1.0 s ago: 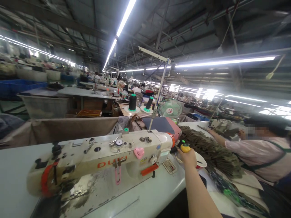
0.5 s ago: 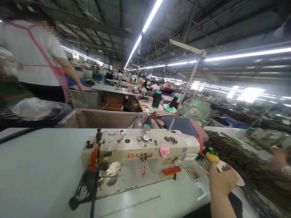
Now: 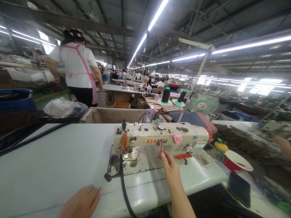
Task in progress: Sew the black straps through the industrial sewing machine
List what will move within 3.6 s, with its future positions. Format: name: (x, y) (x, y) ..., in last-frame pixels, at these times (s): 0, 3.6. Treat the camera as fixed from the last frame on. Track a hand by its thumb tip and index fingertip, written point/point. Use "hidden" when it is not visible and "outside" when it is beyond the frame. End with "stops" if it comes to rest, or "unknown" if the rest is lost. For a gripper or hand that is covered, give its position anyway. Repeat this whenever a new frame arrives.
pink thread snips: (161, 150) outside
left hand: (94, 194)/(98, 193) (115, 182)/(120, 169)
right hand: (161, 153)/(159, 152) (209, 211)/(202, 213)

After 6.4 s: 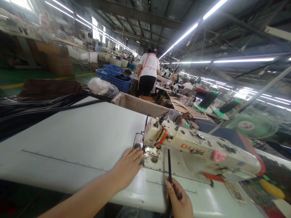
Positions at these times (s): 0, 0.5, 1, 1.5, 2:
black strap: (144, 136) (145, 133) (145, 132) (143, 137) (135, 126)
left hand: (143, 164)/(144, 154) (142, 160)/(144, 151) (142, 161)/(144, 151) (143, 144)/(147, 143) (142, 145)/(145, 141)

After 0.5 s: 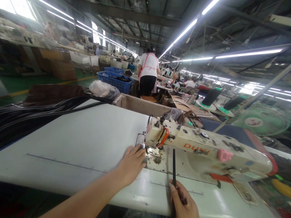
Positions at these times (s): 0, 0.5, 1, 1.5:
black strap: (146, 133) (146, 132) (146, 138) (137, 127)
left hand: (145, 161)/(147, 152) (145, 162)/(147, 152) (145, 145)/(149, 144) (145, 146)/(147, 142)

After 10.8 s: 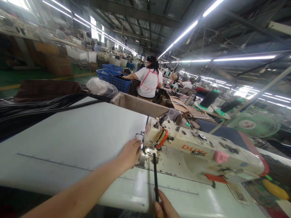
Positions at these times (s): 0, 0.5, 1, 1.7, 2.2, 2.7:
pink thread snips: hidden (150, 201) (150, 198) (147, 193) (148, 180) (132, 174)
black strap: (145, 132) (145, 129) (146, 126) (146, 125) (135, 128) (118, 132)
black strap: hidden (144, 176) (143, 174) (143, 171) (144, 167) (143, 160)

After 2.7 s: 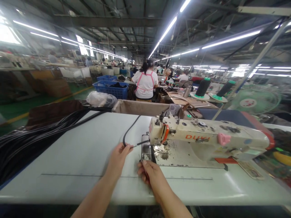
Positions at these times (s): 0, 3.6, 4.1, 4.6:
pink thread snips: (145, 171) hidden hidden (167, 175)
black strap: (153, 157) hidden hidden (155, 169)

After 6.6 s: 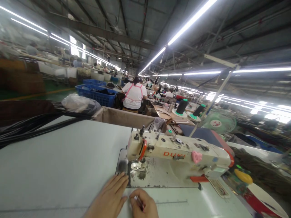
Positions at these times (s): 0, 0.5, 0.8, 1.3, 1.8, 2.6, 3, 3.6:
black strap: (129, 170) (128, 165) (128, 157) (129, 150) (128, 151) (114, 142) (111, 146) (116, 154)
left hand: (126, 192)/(129, 179) (126, 188)/(130, 173) (126, 183)/(130, 169) (126, 181)/(130, 168) (125, 162)/(131, 158) (125, 163)/(125, 163) (123, 164)/(125, 165) (125, 184)/(127, 179)

